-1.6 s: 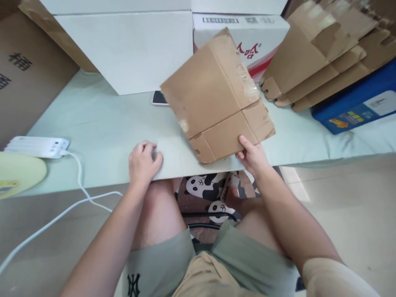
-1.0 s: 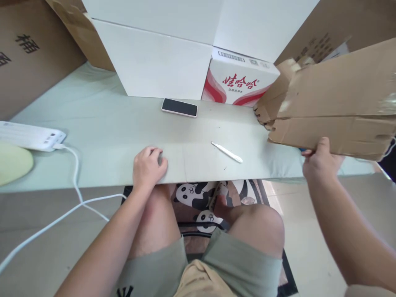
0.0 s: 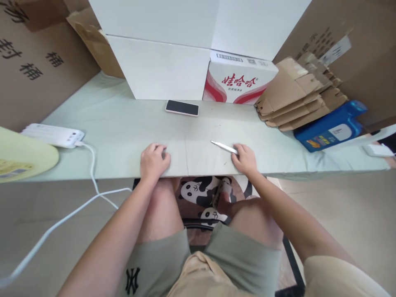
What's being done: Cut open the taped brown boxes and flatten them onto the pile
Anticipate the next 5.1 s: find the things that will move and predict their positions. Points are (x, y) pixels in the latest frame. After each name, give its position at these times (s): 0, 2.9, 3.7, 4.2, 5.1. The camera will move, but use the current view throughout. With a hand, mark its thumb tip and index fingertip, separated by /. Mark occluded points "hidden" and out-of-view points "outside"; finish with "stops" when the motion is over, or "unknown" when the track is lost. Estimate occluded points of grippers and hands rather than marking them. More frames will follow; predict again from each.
taped brown box with black markings: (99, 45) (109, 101) (173, 140) (195, 129) (195, 139)
white utility knife: (225, 148) (100, 95) (223, 137) (237, 131) (230, 134)
left hand: (165, 153)/(166, 148) (73, 133)/(78, 133) (132, 112)/(145, 113) (159, 114)/(168, 118) (171, 119)/(170, 114)
right hand: (232, 153)/(231, 147) (124, 93)/(126, 105) (217, 145)/(209, 145) (226, 137)/(227, 122) (225, 142)/(217, 136)

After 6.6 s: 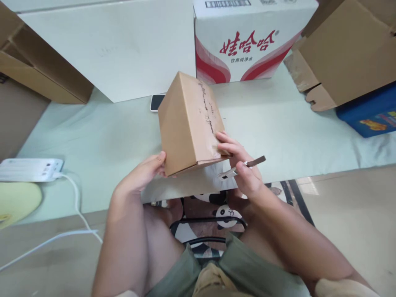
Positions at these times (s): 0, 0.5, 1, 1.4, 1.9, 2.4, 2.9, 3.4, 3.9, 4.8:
taped brown box with black markings: (191, 124) (183, 131) (187, 135) (187, 135) (187, 136) (183, 136) (186, 136) (187, 135) stops
white utility knife: (243, 168) (236, 176) (239, 147) (251, 125) (279, 169) (244, 204) (215, 213) (224, 213) (220, 215) (228, 225)
left hand: (169, 151)/(174, 167) (166, 164)/(174, 141) (176, 168)/(186, 150) (177, 169)/(188, 151) stops
right hand: (236, 166)/(216, 148) (227, 176)/(207, 169) (241, 124)/(237, 132) (252, 111)/(261, 110) (257, 149)/(236, 152) (207, 170)/(206, 173) (198, 181)/(195, 179) (205, 180)/(201, 177) (203, 176)/(191, 178) (208, 182)/(195, 182)

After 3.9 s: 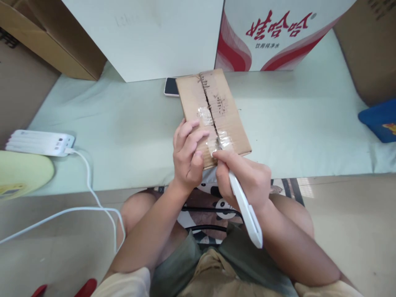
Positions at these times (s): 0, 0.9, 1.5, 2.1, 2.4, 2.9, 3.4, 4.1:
taped brown box with black markings: (212, 117) (213, 117) (212, 118) (213, 119) (213, 119) (221, 120) (224, 117) (218, 116)
white utility knife: (241, 200) (249, 210) (290, 186) (297, 181) (299, 179) (330, 184) (333, 178) (258, 146)
left hand: (200, 152)/(209, 135) (201, 153)/(209, 135) (201, 152)/(209, 134) (200, 153)/(210, 134) (200, 154)/(209, 135) (231, 181)/(216, 133) (226, 171)/(214, 125) (194, 155)/(189, 120)
right hand: (224, 161)/(211, 162) (228, 167)/(213, 167) (238, 154)/(228, 161) (237, 150)/(235, 162) (236, 151)/(234, 161) (256, 153)/(247, 166) (256, 154)/(245, 170) (249, 140)/(253, 129)

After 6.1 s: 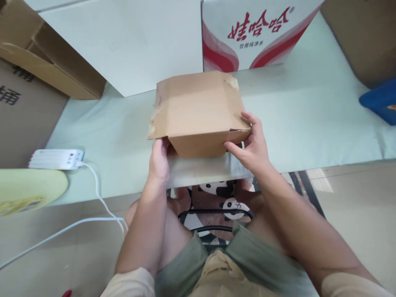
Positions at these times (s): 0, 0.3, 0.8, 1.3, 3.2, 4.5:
taped brown box with black markings: (199, 114) (199, 116) (184, 121) (185, 121) (176, 132) outside
right hand: (223, 143)/(238, 111) (230, 137)/(238, 112) (221, 162)/(220, 121) (224, 162)/(221, 114) (235, 131)/(239, 116) (395, 61)/outside

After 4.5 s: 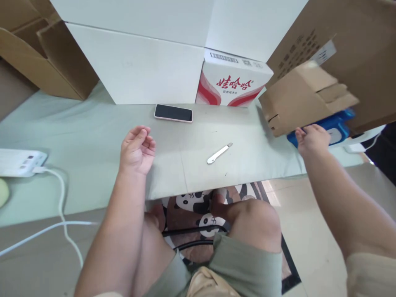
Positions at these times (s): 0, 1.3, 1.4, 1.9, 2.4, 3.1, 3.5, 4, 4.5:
taped brown box with black markings: (306, 97) (281, 106) stops
taped brown box with torn patch: (54, 59) (25, 70) (43, 88) (165, 149) (173, 154) (167, 153) (175, 138) (184, 122) (191, 138)
white utility knife: (219, 153) (219, 153) (219, 153) (219, 153) (219, 153) (220, 155) (202, 146) (216, 134) (214, 145)
left hand: (148, 127)/(140, 129) (57, 146)/(54, 157) (38, 154)/(41, 162) (79, 133)/(122, 131) (139, 132)/(126, 118) (138, 138)/(144, 131) unknown
right hand: (298, 121)/(306, 127) (48, 81)/(43, 82) (64, 92)/(55, 89) (198, 159)/(203, 156) (203, 174)/(200, 163) (215, 158)/(214, 153) (205, 158)/(206, 155) (210, 155)/(214, 146) (218, 160)/(218, 153)

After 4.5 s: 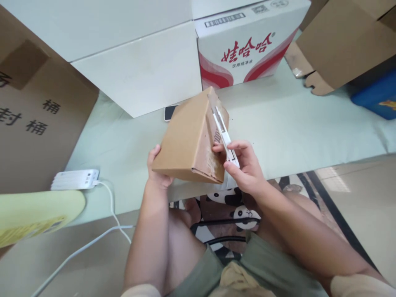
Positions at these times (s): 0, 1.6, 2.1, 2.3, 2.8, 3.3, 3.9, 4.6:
taped brown box with torn patch: (193, 139) (163, 122) (171, 120) (171, 120) (172, 121) (173, 122) stops
white utility knife: (225, 139) (223, 152) (221, 160) (221, 159) (223, 156) (223, 158) (221, 164) (219, 163)
left hand: (156, 143)/(174, 144) (134, 148)/(146, 142) (139, 148)/(151, 144) stops
right hand: (225, 162)/(226, 151) (242, 172)/(228, 157) (234, 175)/(220, 161) (234, 175)/(220, 161) (238, 173)/(225, 159) (236, 175)/(221, 161) (235, 178)/(218, 165) (234, 179)/(217, 164)

